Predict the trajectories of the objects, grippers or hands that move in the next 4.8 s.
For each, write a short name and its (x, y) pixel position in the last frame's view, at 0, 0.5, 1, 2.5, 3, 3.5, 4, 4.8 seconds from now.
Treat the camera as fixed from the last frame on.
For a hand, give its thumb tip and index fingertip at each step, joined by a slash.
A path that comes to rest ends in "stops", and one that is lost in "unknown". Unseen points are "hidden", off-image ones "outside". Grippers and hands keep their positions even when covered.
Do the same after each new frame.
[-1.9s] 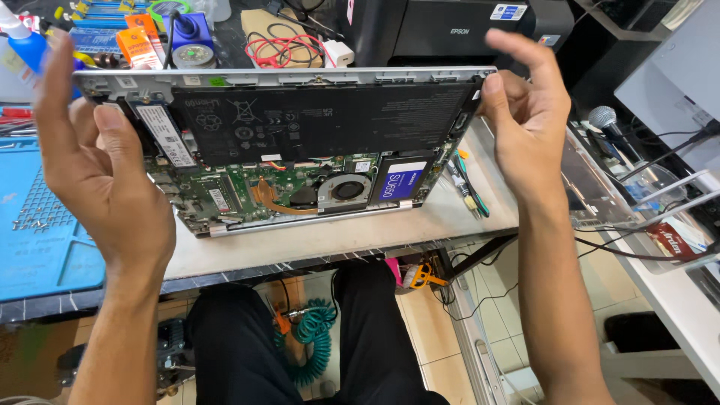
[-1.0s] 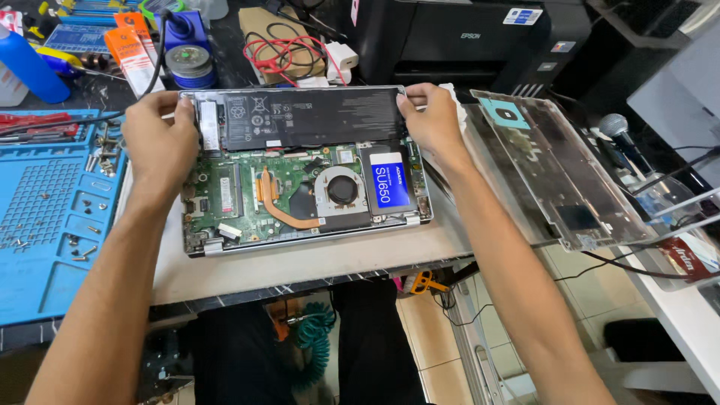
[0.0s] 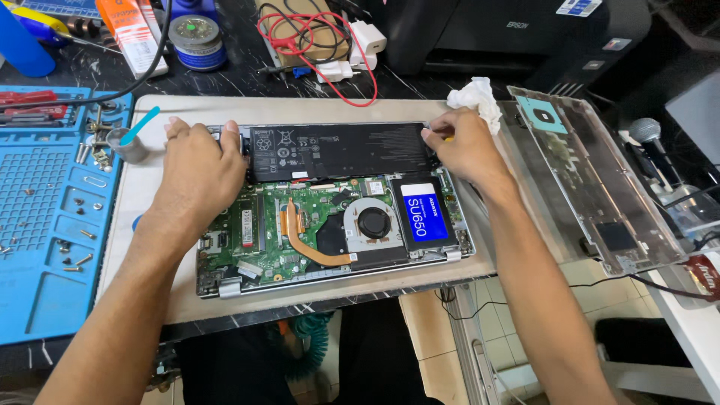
black and grey precision screwdriver: (531, 226) (531, 226) (520, 151) (270, 204) (269, 205) (272, 201) (302, 152) (400, 84)
left hand: (230, 121)/(201, 134) (319, 179)/(283, 137) (459, 238)/(460, 205) (242, 283)/(238, 252) (245, 292)/(239, 260) (246, 294)/(242, 262) (257, 267)/(256, 237) (281, 169)/(295, 157)
right hand: (425, 144)/(431, 135) (470, 144)/(462, 126) (502, 164)/(501, 166) (318, 205)/(252, 199) (306, 203)/(251, 198) (306, 199)/(250, 199) (299, 177)/(277, 152) (385, 111)/(391, 84)

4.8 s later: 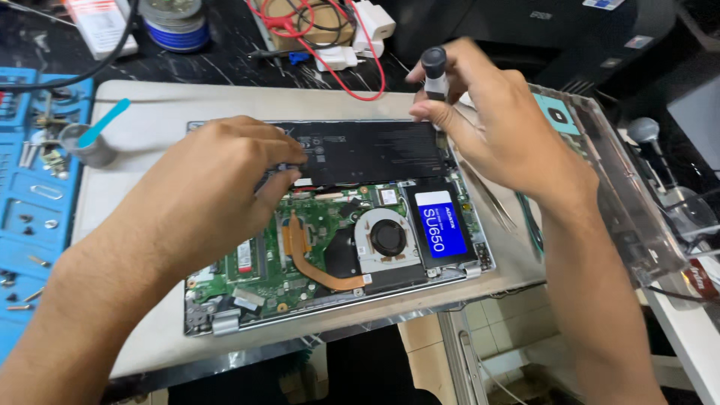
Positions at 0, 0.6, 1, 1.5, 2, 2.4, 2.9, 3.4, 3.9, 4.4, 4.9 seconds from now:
black and grey precision screwdriver: (435, 84) (488, 191) (481, 174) (479, 185) stops
metal tweezers: (488, 196) (488, 181) (488, 171) (488, 158) (487, 151) (443, 147) (351, 152) (353, 163) (356, 171) stops
left hand: (289, 180)/(304, 164) (361, 217)/(363, 193) (389, 241)/(384, 217) (386, 243)/(381, 220) (283, 193)/(290, 179) (277, 187)/(291, 175) (288, 184)/(296, 177) (286, 193)/(301, 186) (288, 187)/(286, 208) (286, 189)/(275, 210) (243, 203)/(268, 214)
right hand: (414, 114)/(422, 83) (480, 213)/(490, 200) (472, 198)/(486, 182) (492, 180)/(487, 162) (499, 167)/(517, 170) (431, 176)/(440, 175) (341, 168)/(351, 159) (342, 179)/(354, 164) (345, 185)/(353, 174) stops

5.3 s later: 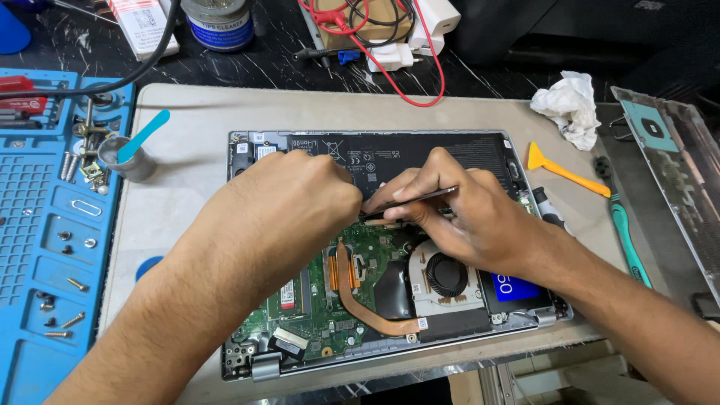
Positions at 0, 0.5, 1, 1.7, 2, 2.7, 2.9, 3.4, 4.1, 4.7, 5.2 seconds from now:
metal tweezers: (412, 201) (416, 202) (415, 201) (416, 204) (423, 180) (368, 214) (369, 226) (388, 177) (401, 162) (398, 161) (375, 167)
left hand: (298, 219)/(316, 232) (316, 232)/(324, 242) (315, 230)/(327, 240) (301, 208)/(318, 222) (315, 202)/(318, 216) (315, 204)/(338, 208) (315, 205)/(336, 208) (326, 202)/(341, 202) (344, 186)/(362, 191) (356, 188)/(368, 194) (344, 217)/(345, 206)
right hand: (399, 215)/(409, 206) (398, 218)/(407, 207) (397, 216)/(408, 206) (402, 221)/(418, 207) (404, 205)/(390, 196) (369, 230)/(368, 209) (357, 211)/(368, 204) (361, 197)/(368, 199) (371, 200)/(379, 201) (365, 204)/(384, 211) (353, 216)/(364, 220)

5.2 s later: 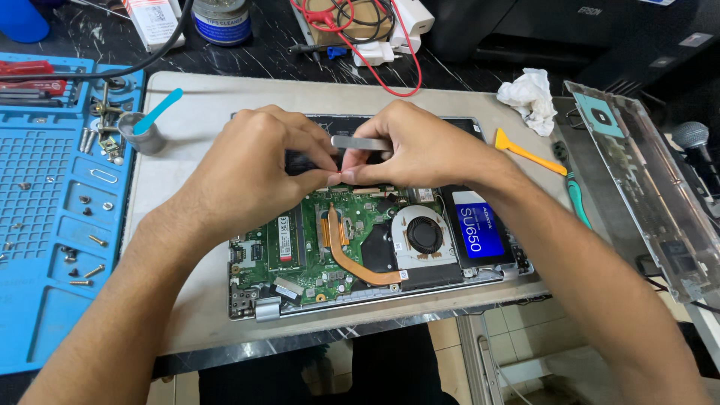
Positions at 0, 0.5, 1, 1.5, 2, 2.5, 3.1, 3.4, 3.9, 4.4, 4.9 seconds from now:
metal tweezers: (362, 143) (346, 153) (343, 152) (348, 145) (350, 154) (327, 232) (320, 230) (308, 240) (317, 241) (311, 216) (310, 232)
left hand: (336, 185)/(337, 176) (322, 181)/(333, 179) (324, 181)/(338, 175) (317, 169)/(325, 158) (265, 229)/(266, 210) (331, 314)/(288, 282) (325, 315)/(289, 285) (335, 310)/(288, 282) (328, 314)/(288, 281) (325, 311)/(288, 289) (317, 315)/(288, 284)
right hand: (344, 186)/(353, 190) (366, 183)/(363, 188) (360, 187)/(356, 187) (361, 178)/(357, 180) (329, 174)/(336, 163) (354, 215)/(289, 200) (348, 210)/(289, 196) (328, 221)/(288, 195) (324, 212)/(286, 201) (351, 228)/(284, 204) (327, 223)/(281, 198)

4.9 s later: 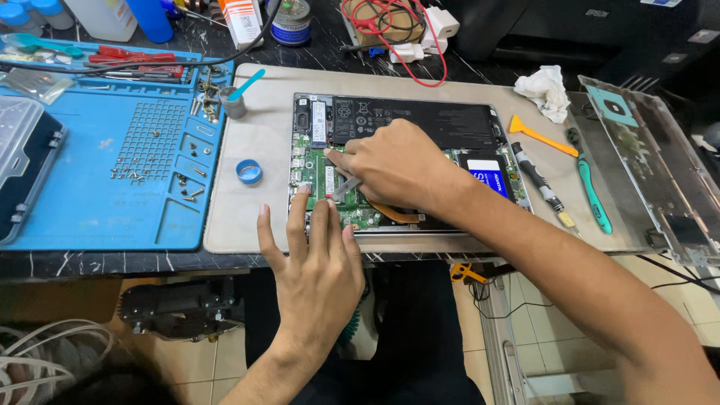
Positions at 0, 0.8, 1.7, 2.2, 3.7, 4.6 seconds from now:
metal tweezers: (348, 187) (359, 170) (389, 157) (538, 101) hidden hidden
green RAM module: (330, 180) (328, 180) (312, 162) (454, 185) (302, 328) (292, 335)
orange air blow gun with teal coiled hose: hidden (329, 298) (329, 298) (329, 298) (313, 307) (332, 289)
left hand: (352, 232)/(331, 208) (339, 207)/(331, 176) (317, 201)/(324, 143) (470, 216)/(456, 147) (303, 330)/(284, 312) (297, 343)/(274, 328)
right hand: (361, 179)/(327, 158) (372, 171)/(335, 153) (376, 178)/(367, 148) (532, 117)/(533, 109) (315, 322)/(308, 311) (321, 291)/(324, 292)

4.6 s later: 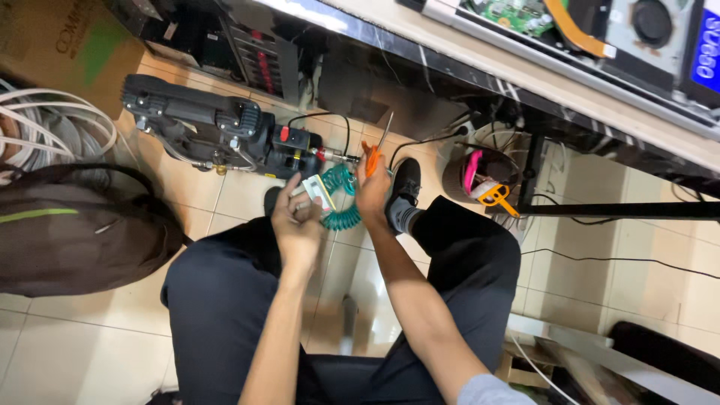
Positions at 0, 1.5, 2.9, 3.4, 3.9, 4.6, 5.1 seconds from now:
green RAM module: (316, 192) (243, 201) (270, 213) (267, 222) (267, 228) (273, 226) (271, 213)
orange air blow gun with teal coiled hose: (374, 160) (349, 290) (379, 319) (378, 310) (376, 307) (390, 306) (384, 284)
left hand: (321, 201)/(299, 177) (239, 210)/(234, 189) (282, 232)/(300, 198) (281, 241)/(299, 201) (283, 243)/(302, 204) (282, 226)/(302, 206) (265, 220)/(275, 201)
right hand: (363, 155)/(365, 158) (329, 319)/(372, 341) (359, 369)/(414, 378) (358, 356)/(405, 369) (354, 356)/(399, 370) (362, 356)/(400, 363) (362, 336)/(407, 338)

